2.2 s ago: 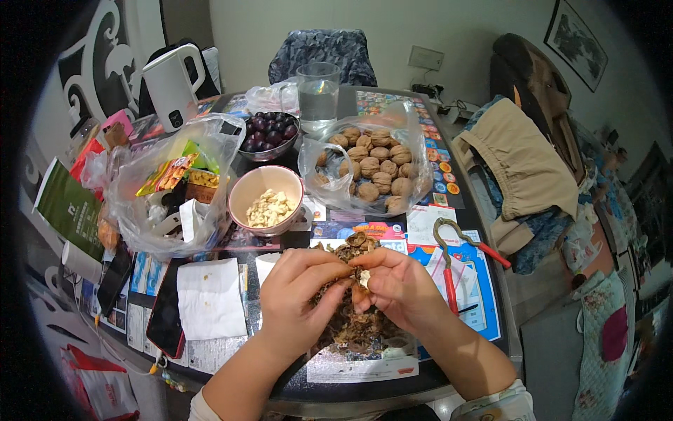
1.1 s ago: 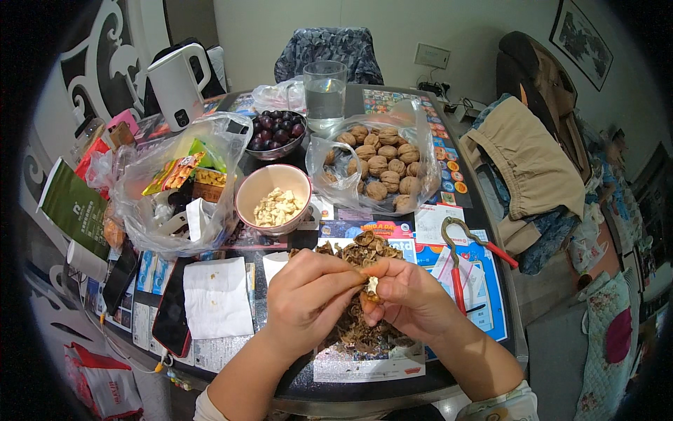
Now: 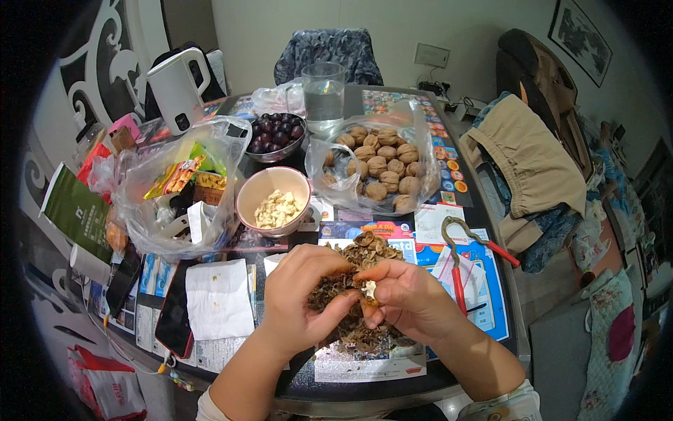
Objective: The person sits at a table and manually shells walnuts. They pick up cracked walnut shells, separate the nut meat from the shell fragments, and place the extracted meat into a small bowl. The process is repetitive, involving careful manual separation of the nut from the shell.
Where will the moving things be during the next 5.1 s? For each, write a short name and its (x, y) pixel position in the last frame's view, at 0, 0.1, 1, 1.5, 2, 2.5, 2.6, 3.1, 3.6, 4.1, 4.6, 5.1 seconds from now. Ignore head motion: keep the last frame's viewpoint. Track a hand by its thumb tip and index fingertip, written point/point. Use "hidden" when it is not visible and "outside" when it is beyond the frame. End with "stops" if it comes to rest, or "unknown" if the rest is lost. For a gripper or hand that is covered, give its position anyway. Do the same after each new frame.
left hand: (352, 290)/(346, 270) (354, 292)/(347, 275) (350, 287)/(346, 275) (343, 283)/(345, 276) (352, 294)/(351, 281) (349, 290)/(350, 280) (348, 290)/(348, 279) (348, 291)/(348, 281) (344, 288)/(343, 280) (335, 284)/(333, 281) (349, 291)/(345, 272) (356, 295)/(348, 277)
right hand: (379, 288)/(359, 277) (378, 287)/(359, 275) (376, 287)/(366, 276) (380, 285)/(374, 285) (377, 283)/(378, 286) (373, 282)/(376, 284) (373, 282)/(374, 285) (373, 283)/(373, 285) (371, 291)/(365, 283) (380, 285)/(374, 270) stops

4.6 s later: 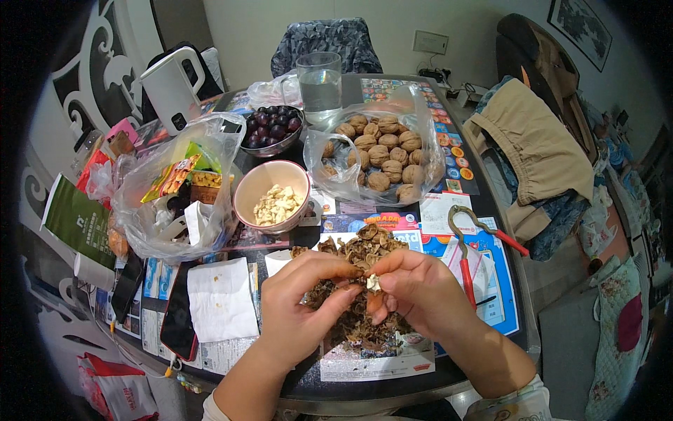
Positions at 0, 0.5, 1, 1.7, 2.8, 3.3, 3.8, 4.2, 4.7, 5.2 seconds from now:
right hand: (384, 279)/(373, 273) (382, 281)/(378, 270) (373, 289)/(377, 275) (372, 286)/(375, 274) (378, 281)/(381, 271) (371, 285)/(376, 274) (376, 283)/(368, 246) (373, 290)/(370, 253) stops

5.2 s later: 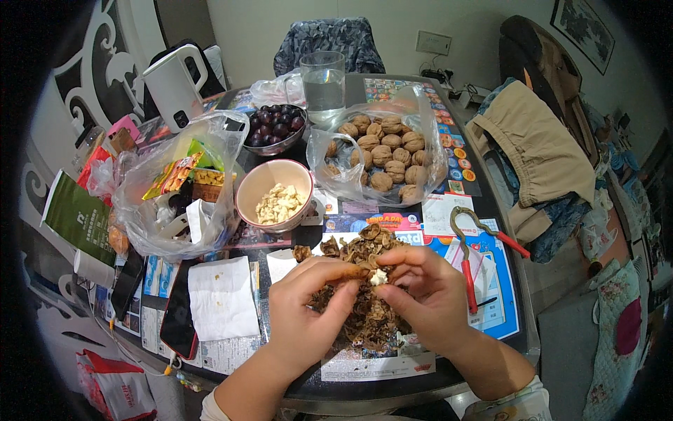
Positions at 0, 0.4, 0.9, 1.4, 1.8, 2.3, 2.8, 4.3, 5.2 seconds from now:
pale walnut kernel piece: (377, 277) (374, 277) (380, 285) (381, 280) (378, 282) (378, 279) (369, 305) (376, 287) (383, 297)
left hand: (356, 286)/(352, 272) (356, 288)/(355, 276) (348, 283)/(346, 281) (360, 289)/(355, 276) (356, 287)/(355, 280) (354, 287)/(352, 277) (344, 277)/(340, 272) (357, 294)/(358, 283) (368, 301)/(360, 288)
right hand: (377, 293)/(376, 256) (376, 291)/(376, 257) (378, 299)/(374, 264) (378, 293)/(383, 262) (375, 294)/(379, 266) (377, 291)/(382, 264) (373, 313)/(370, 283) (378, 301)/(380, 267) (384, 307)/(380, 271)

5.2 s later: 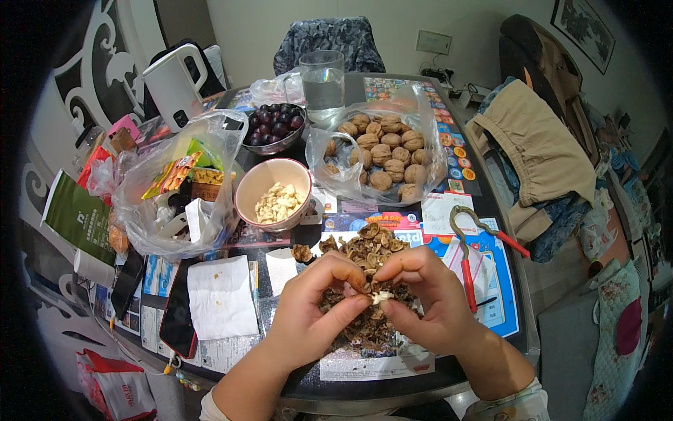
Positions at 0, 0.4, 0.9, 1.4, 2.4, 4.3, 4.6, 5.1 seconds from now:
pale walnut kernel piece: (381, 297) (379, 301) (382, 310) (384, 298) (374, 288) (370, 287) (376, 288) (376, 273)
left hand: (366, 301)/(358, 288) (365, 298)/(365, 288) (365, 296)/(370, 290) (364, 301)/(359, 289) (346, 289)/(344, 282) (351, 290)/(348, 283) (344, 277)/(340, 277) (348, 283)/(349, 272)
right hand: (382, 307)/(378, 270) (381, 311)/(376, 271) (387, 320)/(374, 279) (388, 307)/(377, 273) (378, 287)/(367, 260) (377, 291)/(366, 263) (387, 285)/(377, 257) (389, 274)/(389, 255)

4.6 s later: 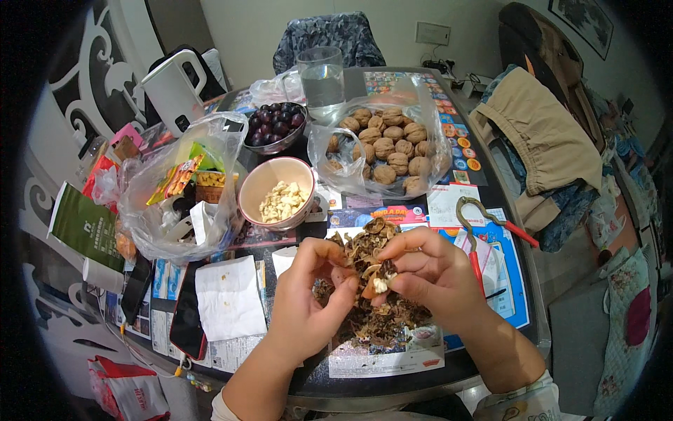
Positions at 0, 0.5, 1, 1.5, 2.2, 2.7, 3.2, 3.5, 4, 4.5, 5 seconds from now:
pale walnut kernel piece: (381, 283) (381, 268) (374, 274) (375, 272) (381, 278) (368, 278) (371, 281) (369, 278) (371, 280) (373, 277) (383, 282)
right hand: (392, 280)/(381, 252) (394, 269)/(393, 249) (378, 286)/(390, 259) (381, 284)/(392, 260) (397, 268)/(373, 276) (381, 278)/(371, 279) (384, 283)/(378, 285) (380, 287)/(380, 280) (383, 288)/(379, 280) (383, 283)/(377, 269) unknown

